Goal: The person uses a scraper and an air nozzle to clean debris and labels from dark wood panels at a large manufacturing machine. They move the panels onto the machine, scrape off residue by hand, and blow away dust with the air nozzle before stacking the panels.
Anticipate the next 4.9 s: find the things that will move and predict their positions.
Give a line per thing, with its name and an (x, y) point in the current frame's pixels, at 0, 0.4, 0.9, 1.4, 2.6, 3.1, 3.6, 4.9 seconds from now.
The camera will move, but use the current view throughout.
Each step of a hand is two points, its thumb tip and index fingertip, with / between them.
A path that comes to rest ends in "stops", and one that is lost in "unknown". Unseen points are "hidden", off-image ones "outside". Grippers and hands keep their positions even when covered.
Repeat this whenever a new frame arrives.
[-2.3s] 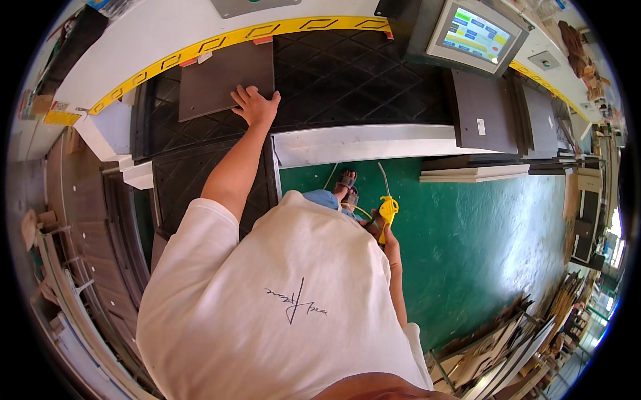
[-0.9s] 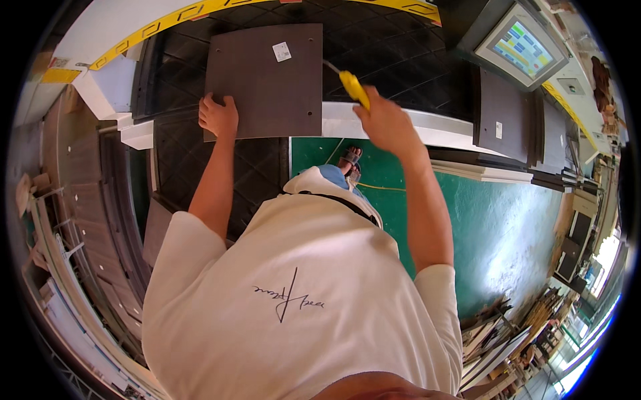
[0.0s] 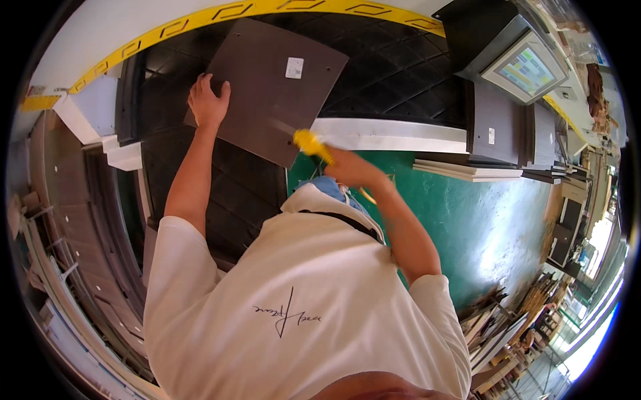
dark wood panel with white label: (268, 90) (277, 90) (276, 98) (273, 102) (275, 119) (275, 120) (269, 121) (268, 88)
yellow air nozzle gun with hose: (312, 146) (221, 207) (216, 201) (216, 201) (216, 201) (216, 201) (216, 201) (274, 168)
small metal scraper blade: hidden hidden outside hidden (355, 119) (356, 119) (372, 123) hidden
left hand: (227, 83)/(211, 74) (240, 63)/(232, 44) (243, 67)/(238, 49) (238, 68)/(234, 54) (229, 62)/(226, 48) (232, 60)/(228, 48) (234, 61)/(229, 51) (265, 175)/(262, 168)
right hand: (328, 174)/(319, 154) (238, 199)/(225, 182) outside outside (358, 121)/(358, 116) (358, 122)/(359, 119) (369, 125)/(372, 124) (272, 177)/(259, 160)

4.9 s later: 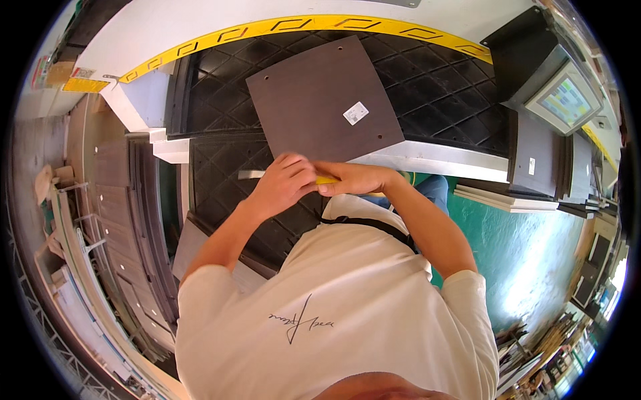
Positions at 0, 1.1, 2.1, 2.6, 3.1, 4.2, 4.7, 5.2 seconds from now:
dark wood panel with white label: (322, 103) (295, 86) (291, 88) (297, 84) (291, 75) (290, 65) stops
yellow air nozzle gun with hose: (320, 180) (387, 159) (325, 65) (364, 104) (397, 166) (404, 86) (383, 165) (448, 217)
left hand: (312, 186)/(311, 179) (280, 141)/(250, 120) (325, 139)/(300, 119) (322, 138)/(292, 113) (309, 117)/(276, 90) (311, 97)/(280, 74) unknown
right hand: (320, 189)/(307, 172) (391, 172)/(385, 165) (322, 72)/(324, 79) (367, 120)/(364, 123) (401, 181)/(393, 180) (382, 134)/(377, 91) (389, 175)/(377, 178) (457, 232)/(455, 221)

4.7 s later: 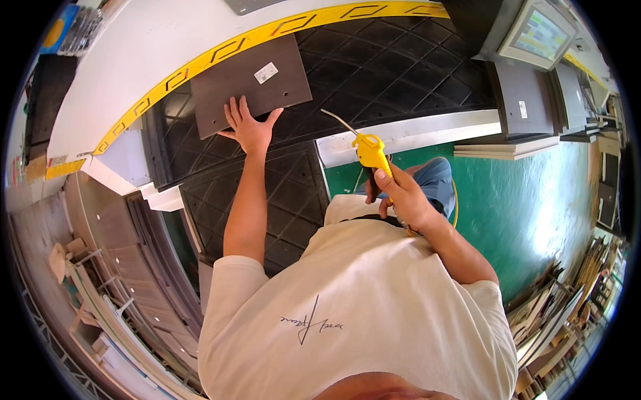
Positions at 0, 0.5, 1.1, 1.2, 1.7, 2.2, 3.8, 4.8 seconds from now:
yellow air nozzle gun with hose: (373, 155) (458, 188) (462, 224) (452, 216) (408, 200) (419, 217) (457, 182) (448, 212)
right hand: (377, 170)/(367, 174) (464, 206)/(459, 194) (459, 232)/(457, 232) (448, 223)/(448, 227) (404, 207)/(405, 212) (412, 222)/(410, 224) (455, 194)/(439, 179) (466, 217)/(448, 224)

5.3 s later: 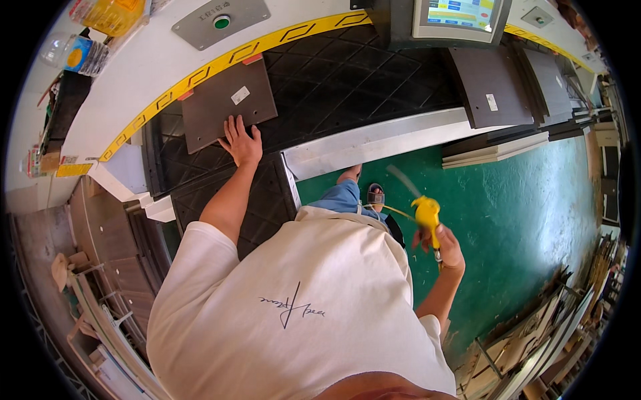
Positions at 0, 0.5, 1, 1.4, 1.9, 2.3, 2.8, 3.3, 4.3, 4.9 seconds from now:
dark wood panel with white label: (228, 103) (230, 103) (229, 104) (228, 103) (229, 104) (262, 113) (282, 133) (287, 134) (288, 133) (338, 130)
yellow air nozzle gun with hose: (428, 215) (466, 198) (402, 220) (403, 210) (412, 184) (354, 172) (319, 87) (310, 103) (373, 137) (411, 159)
left hand: (253, 126)/(239, 115) (253, 126)/(240, 115) (252, 127)/(238, 116) (252, 128)/(238, 116) (259, 126)/(239, 113) (299, 154)/(289, 135) (232, 136)/(218, 127) (230, 135)/(215, 127) (230, 134)/(217, 128) (296, 156)/(293, 150)
right hand: (443, 219)/(428, 232) (462, 211)/(445, 214) (422, 220)/(409, 226) (414, 218)/(402, 220) (419, 194)/(396, 191) (368, 170)/(362, 184) (316, 100)/(323, 104) (307, 118)/(319, 119) (368, 149)/(373, 147) (400, 164)/(399, 158)

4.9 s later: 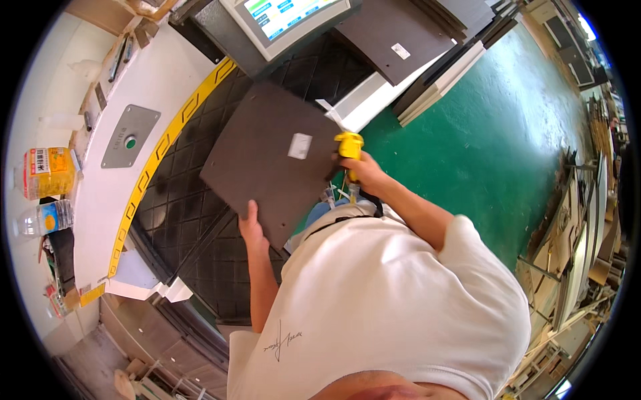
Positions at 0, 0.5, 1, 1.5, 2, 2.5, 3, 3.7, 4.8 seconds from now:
dark wood panel with white label: (272, 160) (454, 64) (478, 21) (472, 2) outside stops
yellow air nozzle gun with hose: (350, 148) (491, 129) (482, 56) (477, 35) (434, 123) (314, 179) (252, 251) (267, 218) (270, 225)
dark wood panel with white label: hidden hidden hidden hidden (284, 346) (273, 341) (258, 331) (234, 265) (242, 234)
left hand: (252, 198)/(250, 192) (401, 69)/(392, 66) (452, 30)/(445, 36) (393, 89)/(390, 96) (307, 248)/(302, 249) (285, 356)/(287, 363) (265, 336)/(260, 344) (231, 261)/(217, 264) (245, 261)/(231, 261)
right hand: (341, 158)/(339, 152) (482, 125)/(479, 120) (482, 63)/(482, 59) (471, 42)/(468, 42) (436, 134)/(435, 134) (322, 174)/(314, 187) (269, 257)/(270, 253) (285, 236)/(274, 222) (291, 231)/(280, 221)

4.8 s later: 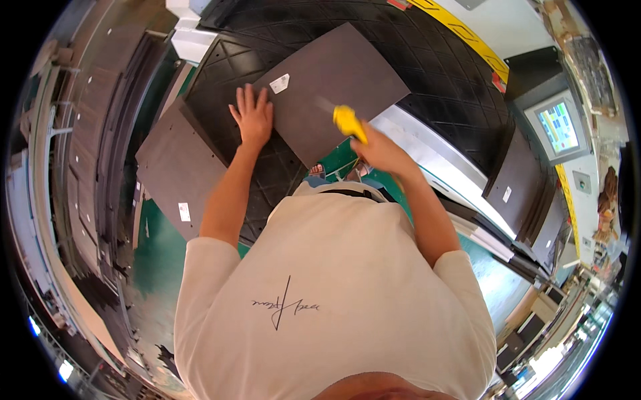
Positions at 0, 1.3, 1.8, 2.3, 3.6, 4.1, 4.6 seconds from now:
yellow air nozzle gun with hose: (349, 122) (326, 121) (345, 68) (362, 84) (426, 190) (403, 133) (239, 139)
dark wood panel with white label: (333, 95) (280, 48) (274, 47) (276, 42) (339, 103) (334, 95) (332, 94)
left hand: (270, 106)/(263, 90) (266, 38)/(260, 25) (256, 36)/(256, 21) (257, 34)/(257, 18) (338, 144)/(355, 114) (341, 165)/(352, 142) (258, 152)/(252, 142)
right hand: (354, 147)/(354, 131) (337, 137)/(340, 116) (356, 87)/(357, 77) (367, 94)/(370, 91) (420, 200)/(418, 196) (380, 157)/(380, 141) outside

